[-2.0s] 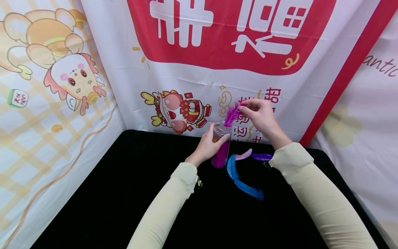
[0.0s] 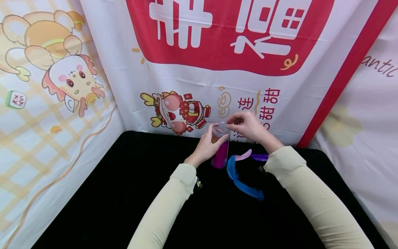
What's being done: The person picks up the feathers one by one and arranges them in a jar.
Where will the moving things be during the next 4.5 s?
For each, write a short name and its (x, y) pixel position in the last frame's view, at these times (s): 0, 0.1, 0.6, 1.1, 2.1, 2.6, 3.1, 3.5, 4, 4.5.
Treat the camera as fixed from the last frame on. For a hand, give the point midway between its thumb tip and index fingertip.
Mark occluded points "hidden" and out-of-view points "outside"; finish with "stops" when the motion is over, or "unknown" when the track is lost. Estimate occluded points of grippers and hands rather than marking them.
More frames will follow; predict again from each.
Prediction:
right hand: (224, 125) (224, 125) (228, 124) (233, 124) (243, 134) (245, 141) (248, 147) (249, 150) (248, 154) (247, 154)

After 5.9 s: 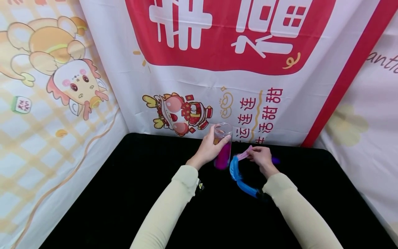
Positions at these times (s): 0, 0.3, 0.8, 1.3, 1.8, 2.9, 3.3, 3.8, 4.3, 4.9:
light pink feather: (245, 154) (246, 150) (249, 146) (250, 143) (251, 142) (247, 134) (244, 132) (244, 125) (241, 120) (233, 122)
right hand: (245, 150) (248, 146) (251, 141) (252, 138) (254, 135) (252, 126) (247, 124) (247, 117) (243, 110) (233, 113)

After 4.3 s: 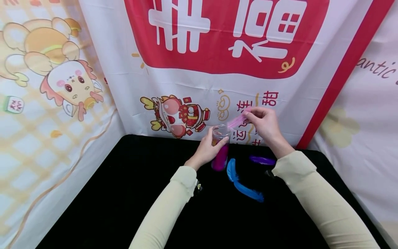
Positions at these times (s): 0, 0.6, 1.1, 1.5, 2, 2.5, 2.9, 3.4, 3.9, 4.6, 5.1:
light pink feather: (238, 121) (230, 123) (227, 128) (226, 131) (221, 160) stops
right hand: (240, 112) (230, 114) (225, 119) (222, 124) (219, 129) (223, 128) (229, 129) (235, 135) (238, 143) (246, 149) (259, 151)

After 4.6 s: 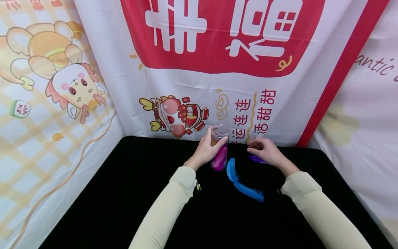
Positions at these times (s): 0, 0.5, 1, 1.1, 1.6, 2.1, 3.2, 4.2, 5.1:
dark purple feather: (258, 160) (258, 160) (258, 160) (258, 160) (262, 160) (261, 160) (259, 153) (249, 141) (236, 134)
right hand: (244, 147) (257, 150) (268, 156) (270, 158) (272, 160) (269, 159) (260, 152) (253, 137) (240, 127)

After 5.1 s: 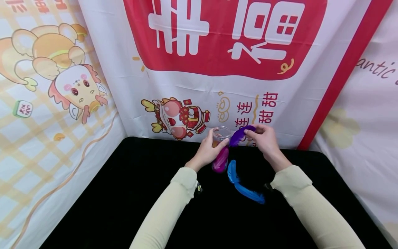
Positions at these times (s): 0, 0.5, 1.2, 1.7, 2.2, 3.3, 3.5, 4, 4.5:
dark purple feather: (239, 135) (236, 131) (235, 122) (231, 115) (228, 117) (225, 129) (224, 131) (219, 161) (219, 161)
right hand: (242, 129) (237, 127) (237, 117) (234, 110) (230, 113) (223, 125) (222, 128) stops

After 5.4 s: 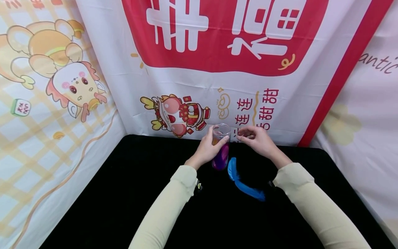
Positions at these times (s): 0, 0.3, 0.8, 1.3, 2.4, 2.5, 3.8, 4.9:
blue feather: (233, 169) (233, 169) (233, 169) (233, 169) (233, 169) (233, 169) (231, 171) (235, 157)
right hand: (234, 135) (236, 141) (238, 147) (237, 153) (234, 158) (234, 158) (228, 162) (237, 147)

